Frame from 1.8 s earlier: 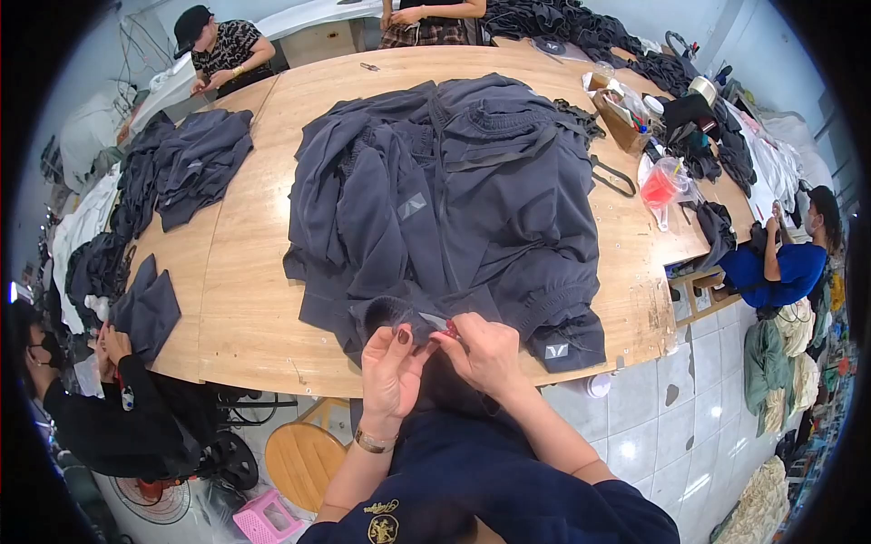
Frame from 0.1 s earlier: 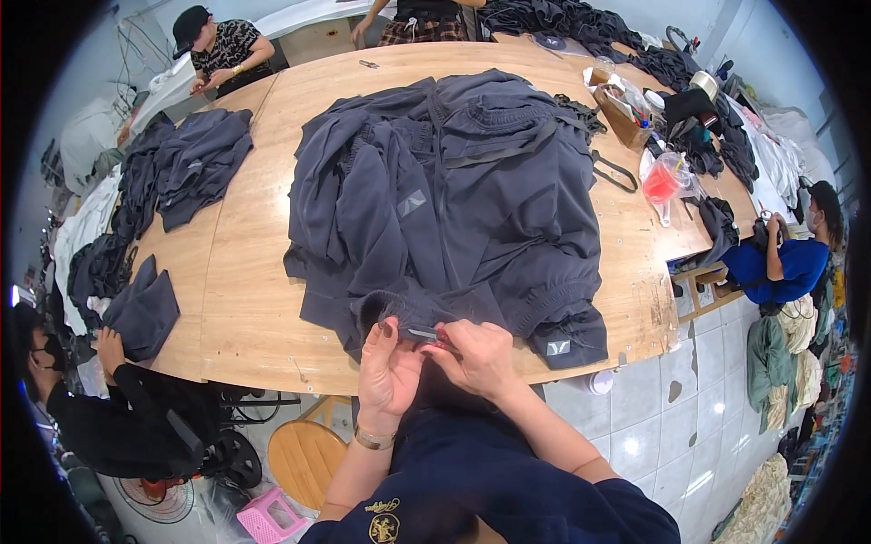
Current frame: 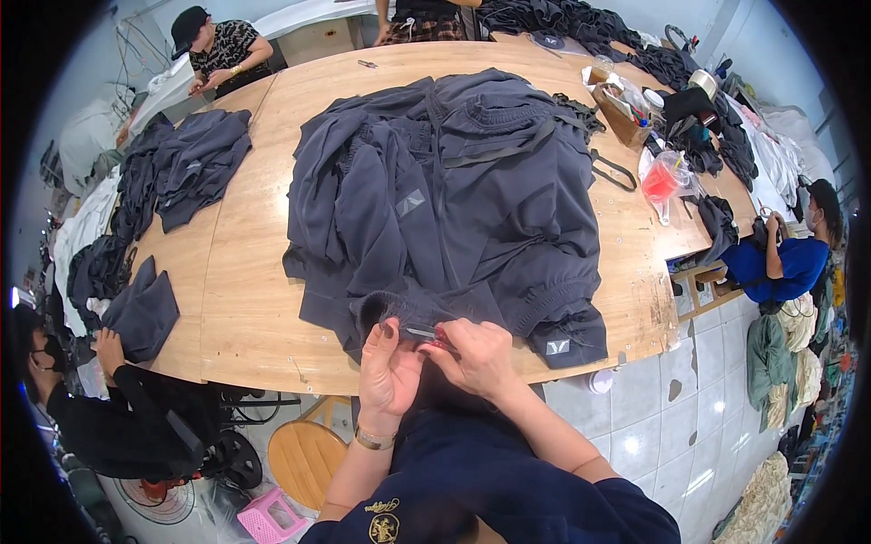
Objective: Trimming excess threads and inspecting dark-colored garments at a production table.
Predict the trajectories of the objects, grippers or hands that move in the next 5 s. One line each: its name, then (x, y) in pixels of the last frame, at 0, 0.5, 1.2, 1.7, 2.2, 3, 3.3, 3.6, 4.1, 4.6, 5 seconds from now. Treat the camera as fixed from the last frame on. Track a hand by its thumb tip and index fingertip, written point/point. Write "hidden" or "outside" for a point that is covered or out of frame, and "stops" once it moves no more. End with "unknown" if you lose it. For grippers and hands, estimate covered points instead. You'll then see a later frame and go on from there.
red-handled thread snips: (434, 335) (440, 326) (435, 327) (445, 328) (436, 334) (473, 313) (442, 332) (470, 321) (448, 326) (440, 331) (466, 322)
left hand: (388, 329)/(390, 321) (392, 334)/(389, 328) (398, 343)/(393, 336) (393, 345)/(393, 337) (398, 346)/(398, 341) (411, 323)/(381, 285) (415, 324)/(388, 284) (419, 321)/(390, 285) (424, 328)/(395, 291) (424, 336)/(415, 300) (412, 327)/(403, 292)
right hand: (423, 351)/(445, 338) (428, 342)/(451, 336) (429, 343)/(451, 337) (437, 341)/(458, 332) (431, 348)/(456, 341) (453, 318)/(449, 309) (444, 329)/(437, 309) (449, 321)/(452, 313) stops

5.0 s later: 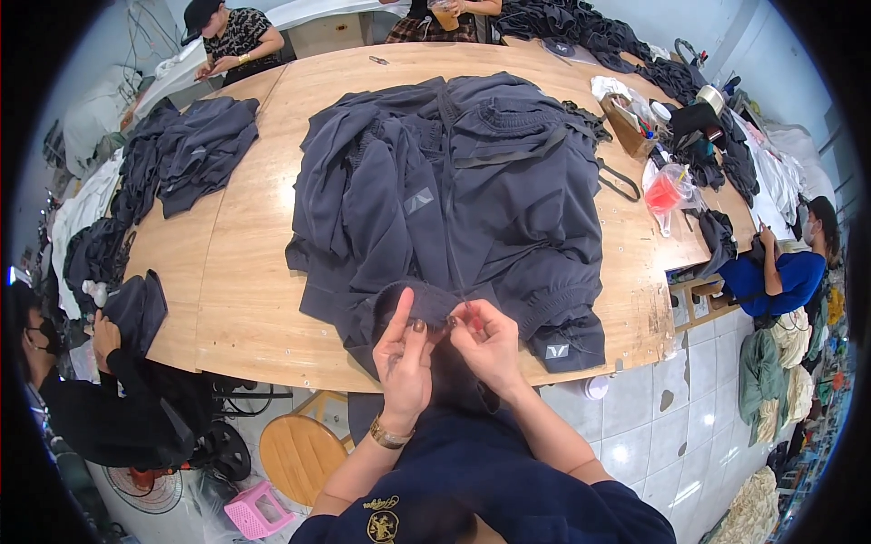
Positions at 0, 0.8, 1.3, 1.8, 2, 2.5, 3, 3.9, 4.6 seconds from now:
red-handled thread snips: (471, 322) (454, 325) (454, 324) (454, 329) (452, 328) (451, 328) (471, 311) (482, 307) (476, 314)
left hand: (418, 325)/(410, 289) (400, 320)/(398, 288) (406, 323)/(403, 290) (402, 321)/(400, 289) (403, 321)/(402, 289) (407, 324)/(402, 289) (405, 321)/(403, 289) (438, 336)/(416, 298) (432, 333)/(411, 298)
right hand: (450, 323)/(452, 315) (443, 336)/(462, 328) (442, 336)/(463, 327) (442, 342)/(463, 332) (440, 342)/(461, 332) (439, 340)/(460, 332) (454, 318)/(464, 309) (454, 308)/(457, 290) (463, 322)/(473, 316)

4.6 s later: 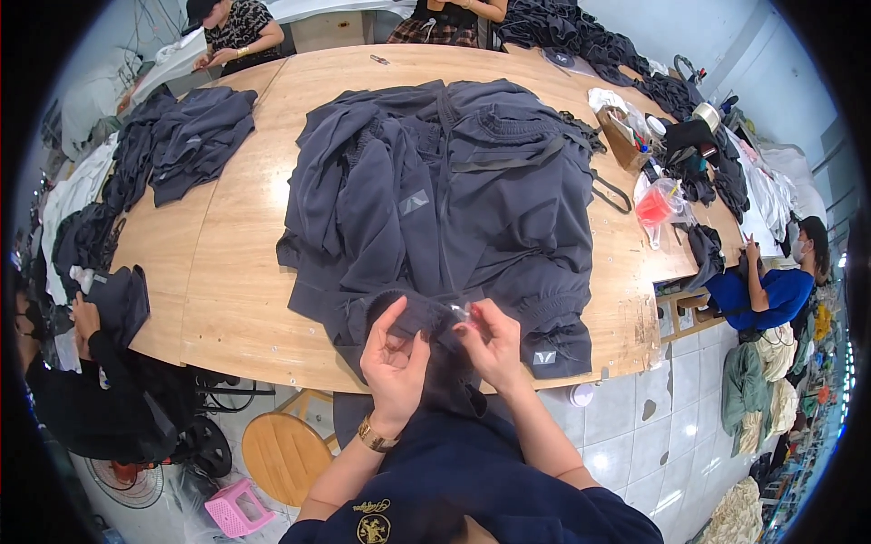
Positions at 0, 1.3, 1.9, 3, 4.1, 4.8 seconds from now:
red-handled thread snips: (468, 318) (455, 325) (465, 300) (455, 320) (448, 331) (451, 340)
left hand: (424, 336)/(404, 299) (428, 343)/(392, 302) (417, 333)/(404, 305) (403, 322)/(391, 297) (415, 333)/(400, 306) (395, 325)/(389, 300)
right hand: (455, 326)/(465, 319) (440, 337)/(464, 331) (452, 306)/(452, 296) (443, 330)/(459, 326) (446, 323)/(437, 311) (436, 335)/(436, 324)

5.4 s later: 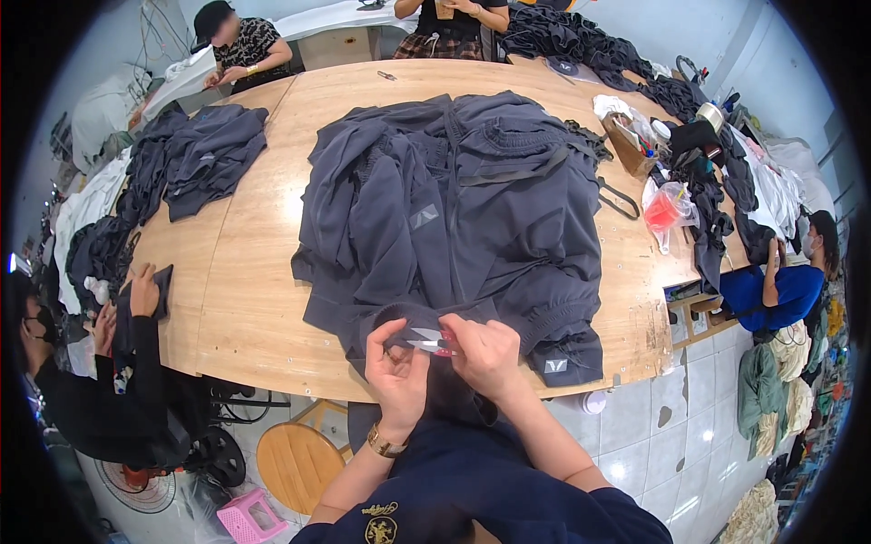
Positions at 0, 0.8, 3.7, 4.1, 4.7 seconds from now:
red-handled thread snips: (440, 343) (439, 339) hidden hidden (514, 295)
left hand: (421, 346)/(402, 321) (418, 343)/(399, 321) (420, 341)/(415, 328) (421, 341)/(414, 329) (406, 311)/(390, 301)

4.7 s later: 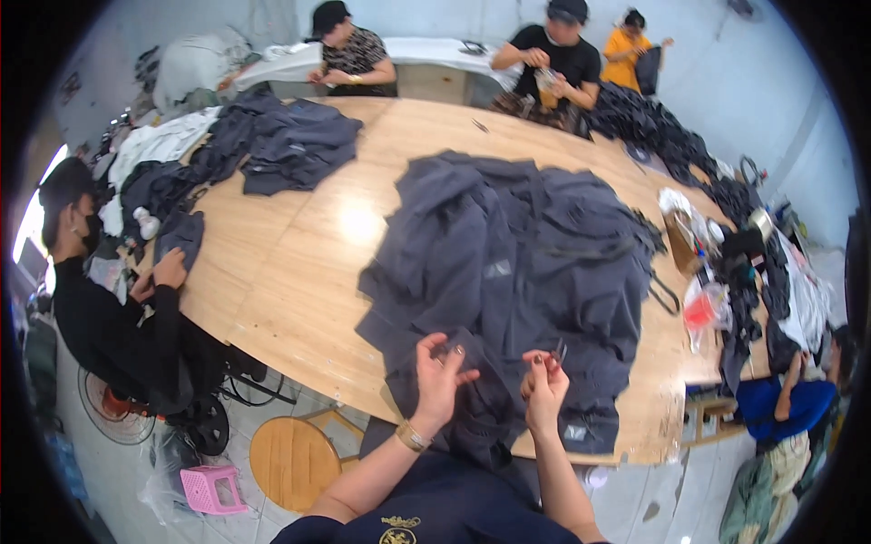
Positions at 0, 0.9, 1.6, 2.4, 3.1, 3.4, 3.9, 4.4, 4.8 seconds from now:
red-handled thread snips: (558, 359) (513, 390) (540, 379) (528, 369) (520, 366) stops
dark gray jacket: (479, 392) (474, 393) (464, 383) (471, 387) (456, 379) (454, 372) (453, 375) stops
left hand: (458, 350)/(445, 337) (470, 368)/(493, 370) (483, 400)/(479, 369) (487, 402)/(491, 391) (476, 388)/(457, 397) (474, 385)/(448, 395) stops
right hand: (538, 355)/(525, 358) (505, 384)/(504, 388) (526, 374)/(522, 381) (524, 361)/(523, 368) (511, 362)/(511, 367) (508, 358)/(505, 365) stops

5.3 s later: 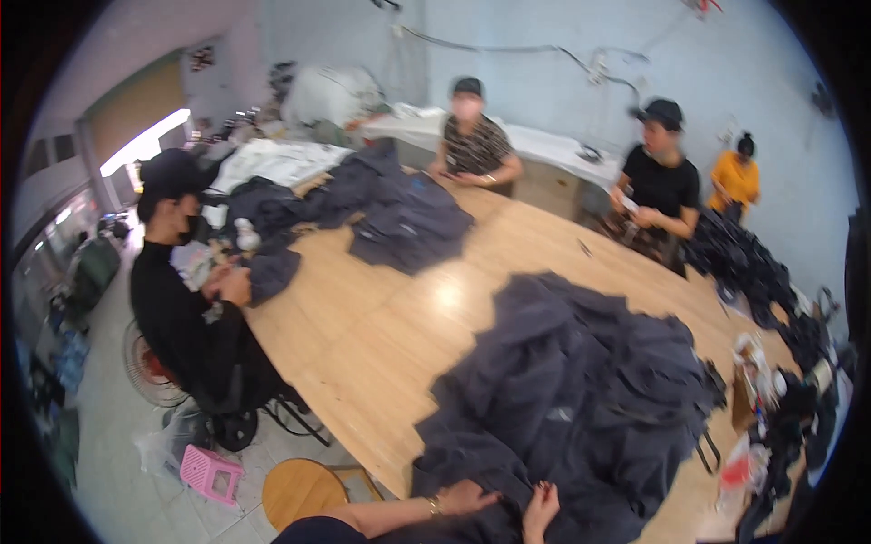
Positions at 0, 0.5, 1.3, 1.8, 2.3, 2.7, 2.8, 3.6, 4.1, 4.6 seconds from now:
red-handled thread snips: (546, 492) (547, 489) (548, 490) (648, 494) (644, 485) (639, 475) (606, 468) (559, 505) (569, 517) (530, 530)
dark gray jacket: (483, 483) (482, 477) (481, 484) (481, 485) (485, 488) (482, 486) (483, 486) (491, 500) (502, 507) (501, 511)
left hand: (499, 495)/(476, 496) (500, 495)/(475, 494) (501, 496)/(475, 494) (499, 495)/(481, 487) (497, 494)/(485, 480) (498, 491)/(487, 475) (497, 491)/(486, 476) (495, 483)/(494, 487) (497, 496)/(511, 503) (498, 495)/(514, 503)
right hand: (537, 486)/(536, 485) (539, 482)/(536, 483) (543, 482)/(539, 487) (652, 478)/(640, 480) unknown

